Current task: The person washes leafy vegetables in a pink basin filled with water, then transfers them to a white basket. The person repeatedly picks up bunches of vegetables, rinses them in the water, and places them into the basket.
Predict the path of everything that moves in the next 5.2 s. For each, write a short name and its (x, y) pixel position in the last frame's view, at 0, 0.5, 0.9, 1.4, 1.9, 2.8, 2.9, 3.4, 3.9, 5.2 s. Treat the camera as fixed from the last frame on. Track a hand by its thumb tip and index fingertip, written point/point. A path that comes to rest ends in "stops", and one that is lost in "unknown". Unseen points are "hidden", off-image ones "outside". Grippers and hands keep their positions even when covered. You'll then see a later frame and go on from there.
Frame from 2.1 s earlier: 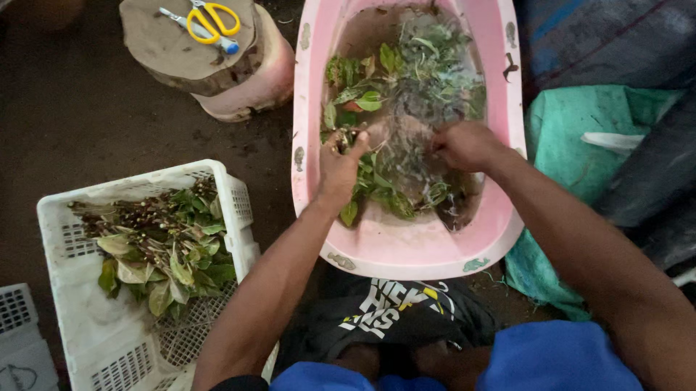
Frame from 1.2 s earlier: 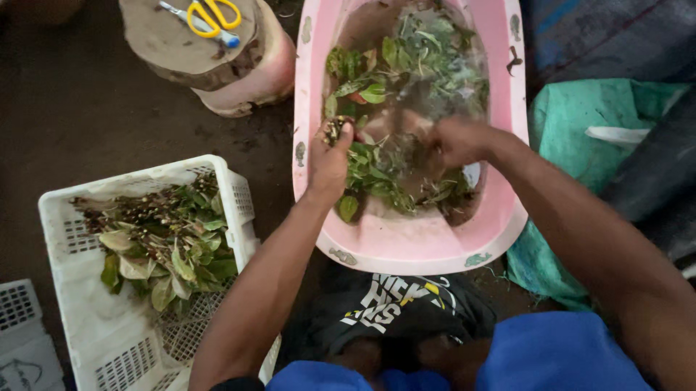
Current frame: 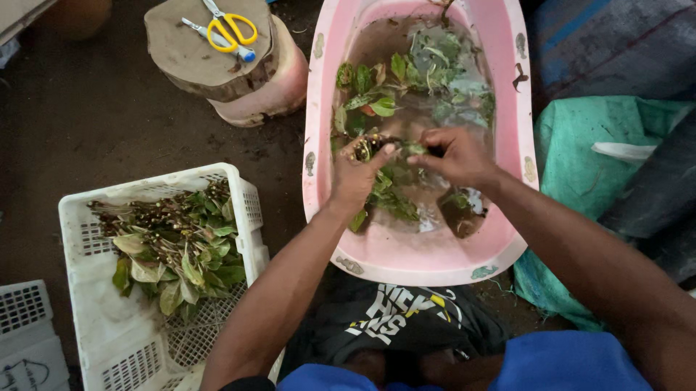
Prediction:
bunch of leafy green stems: (381, 174) (380, 173) (375, 169) (373, 167) (369, 165) (385, 179) (385, 179) (384, 172) (390, 174) (381, 183)
left hand: (392, 148)/(390, 140) (384, 143)/(386, 138) (364, 134)/(369, 135) (351, 134)/(360, 130) (353, 132)/(363, 125) (396, 150)/(401, 146) (393, 151)/(399, 145) (393, 139)/(391, 130) (397, 142)/(396, 137) (385, 159)/(389, 155)
right hand: (414, 165)/(432, 165) (412, 154)/(418, 148) (409, 166)/(403, 158) (410, 160)/(403, 150) (403, 165)/(397, 153) (405, 154)/(401, 148) (402, 153)/(399, 147) (400, 146)/(393, 137) (405, 155)/(401, 141) (388, 147)/(389, 145)

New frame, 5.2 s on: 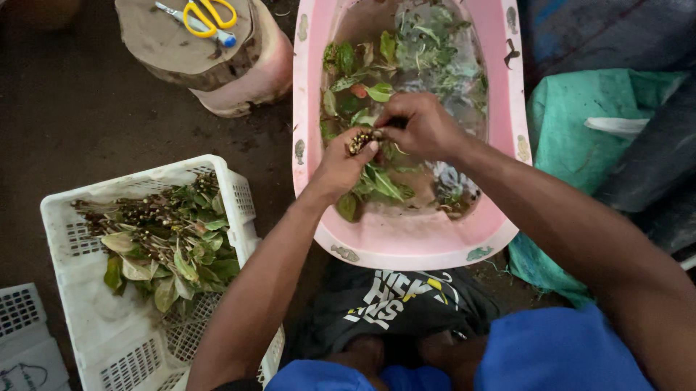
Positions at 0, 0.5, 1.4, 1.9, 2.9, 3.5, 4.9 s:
bunch of leafy green stems: (373, 168) (356, 163) (353, 157) (379, 166) (360, 152) (378, 162) (240, 228)
left hand: (377, 144)/(380, 140) (353, 128)/(354, 129) (341, 120)/(341, 124) (385, 134)/(387, 131) (362, 120)/(359, 119) (380, 132)/(385, 130) (218, 189)/(226, 187)
right hand: (379, 131)/(380, 129) (401, 145)/(402, 141) (398, 135)/(392, 129) (397, 138)/(392, 133) (413, 120)/(414, 113) (388, 137)/(384, 129) (360, 150)/(355, 150)

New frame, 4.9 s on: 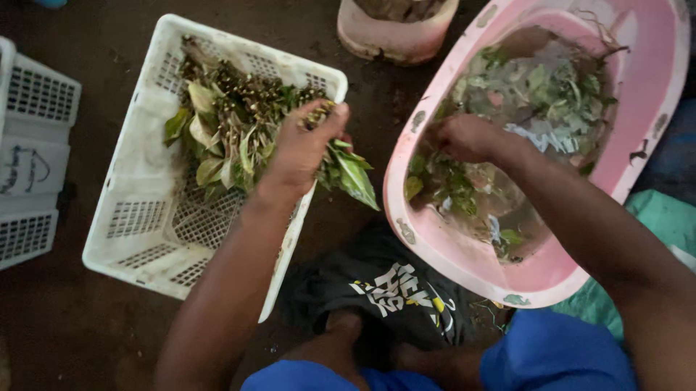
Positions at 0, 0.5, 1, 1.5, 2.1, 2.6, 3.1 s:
bunch of leafy green stems: (335, 154) (425, 158) (438, 164) (288, 153) (276, 177) (270, 171) (279, 176)
left hand: (344, 108)/(345, 111) (443, 133)/(441, 126) (461, 136)/(457, 138) (303, 119)/(299, 114) (306, 175)/(217, 106) (299, 165)/(195, 93) (308, 172)/(199, 102)
right hand: (445, 153)/(440, 150) (472, 143)/(460, 136) (480, 128)/(475, 123) (353, 102)/(345, 98) (265, 157)/(267, 135) (246, 145)/(250, 132) (260, 150)/(257, 136)

